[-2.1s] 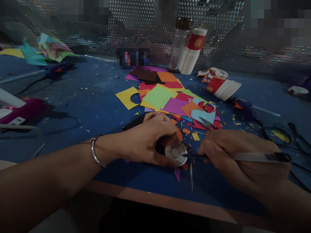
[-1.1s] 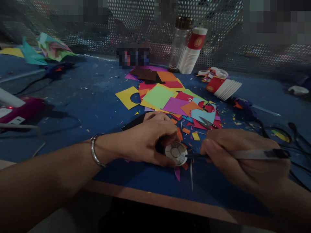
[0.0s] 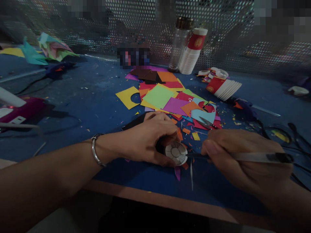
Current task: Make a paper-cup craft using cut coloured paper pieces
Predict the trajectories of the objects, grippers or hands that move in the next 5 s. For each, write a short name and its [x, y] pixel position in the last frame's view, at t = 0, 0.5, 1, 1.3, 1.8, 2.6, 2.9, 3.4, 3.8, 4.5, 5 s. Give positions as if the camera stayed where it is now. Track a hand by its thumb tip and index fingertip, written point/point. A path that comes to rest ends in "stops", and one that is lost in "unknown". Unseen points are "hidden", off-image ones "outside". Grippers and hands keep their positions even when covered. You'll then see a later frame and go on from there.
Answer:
clear pen with black ends: [239, 157] [235, 161] [237, 161] [235, 161] [234, 162] [240, 161] [236, 160] [237, 160] [236, 160] [243, 157] [239, 153]
right hand: [206, 142]/[210, 161] [202, 144]/[206, 164] [203, 147]/[208, 165] [204, 145]/[204, 164] [204, 144]/[205, 164] [207, 145]/[207, 162] [205, 146]/[206, 163] [205, 145]/[208, 164] [205, 145]/[209, 165] [210, 140]/[208, 158] [208, 137]/[203, 154]

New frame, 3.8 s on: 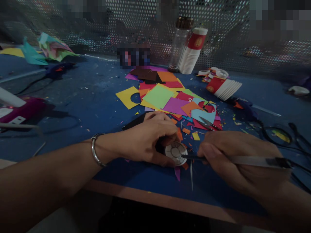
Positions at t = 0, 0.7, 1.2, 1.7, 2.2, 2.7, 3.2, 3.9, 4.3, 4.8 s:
clear pen with black ends: [236, 160] [243, 157] [239, 153] [257, 151] [271, 149] [258, 145] [237, 141] [223, 141] [223, 144] [224, 145]
paper-cup craft with round white patterned end: [175, 153] [174, 153] [176, 154] [181, 151] [171, 142] [171, 144] [176, 149] stops
left hand: [179, 170]/[163, 146] [177, 170]/[164, 146] [177, 170]/[165, 147] [164, 154]/[181, 139] [166, 153]/[184, 138] [175, 157]/[179, 126] [174, 163]/[186, 130] [172, 162]/[184, 135] [172, 162]/[183, 136] [171, 162]/[181, 138]
right hand: [205, 145]/[209, 165] [210, 140]/[208, 158] [208, 137]/[203, 154] [221, 135]/[214, 148] [236, 129]/[222, 139] [219, 131]/[218, 150] [210, 129]/[210, 148] [199, 133]/[202, 150] [199, 132]/[200, 147] [199, 134]/[201, 150]

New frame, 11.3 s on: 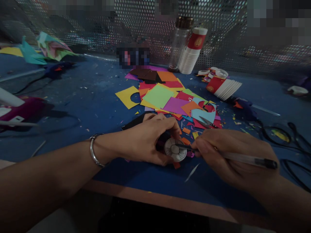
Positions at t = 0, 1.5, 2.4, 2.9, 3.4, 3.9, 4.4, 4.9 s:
clear pen with black ends: [226, 155] [222, 152] [224, 155] [221, 152] [221, 153] [225, 157] [225, 159] [221, 154]
right hand: [198, 138]/[195, 153] [197, 138]/[198, 154] [199, 139]/[197, 155] [197, 137]/[197, 154] [196, 139]/[194, 153] [199, 142]/[199, 159] [200, 141]/[197, 158] [196, 139]/[193, 153]

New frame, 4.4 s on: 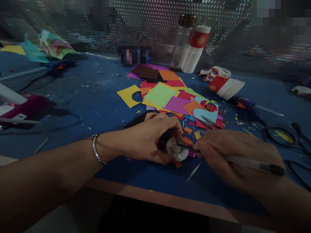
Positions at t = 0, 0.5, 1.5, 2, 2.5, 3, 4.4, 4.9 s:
clear pen with black ends: [230, 159] [225, 153] [229, 160] [229, 161] [224, 156] stops
right hand: [204, 141]/[200, 158] [200, 139]/[196, 152] [202, 143]/[199, 159] [202, 142]/[197, 157] [197, 140]/[195, 153] [197, 142]/[193, 152] [197, 142]/[194, 157] [196, 143]/[194, 155]

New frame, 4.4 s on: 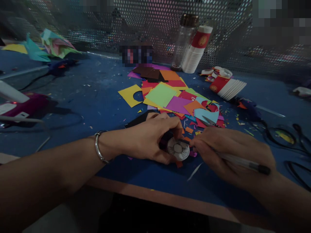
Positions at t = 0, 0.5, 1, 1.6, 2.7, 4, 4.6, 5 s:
clear pen with black ends: [225, 157] [224, 157] [227, 160] [231, 164] [223, 159] [230, 164] [225, 161] [222, 158]
right hand: [198, 142]/[196, 156] [198, 143]/[195, 154] [201, 143]/[198, 158] [203, 147]/[203, 165] [197, 145]/[198, 159] [200, 146]/[201, 165] [199, 146]/[200, 163] [196, 144]/[195, 156]

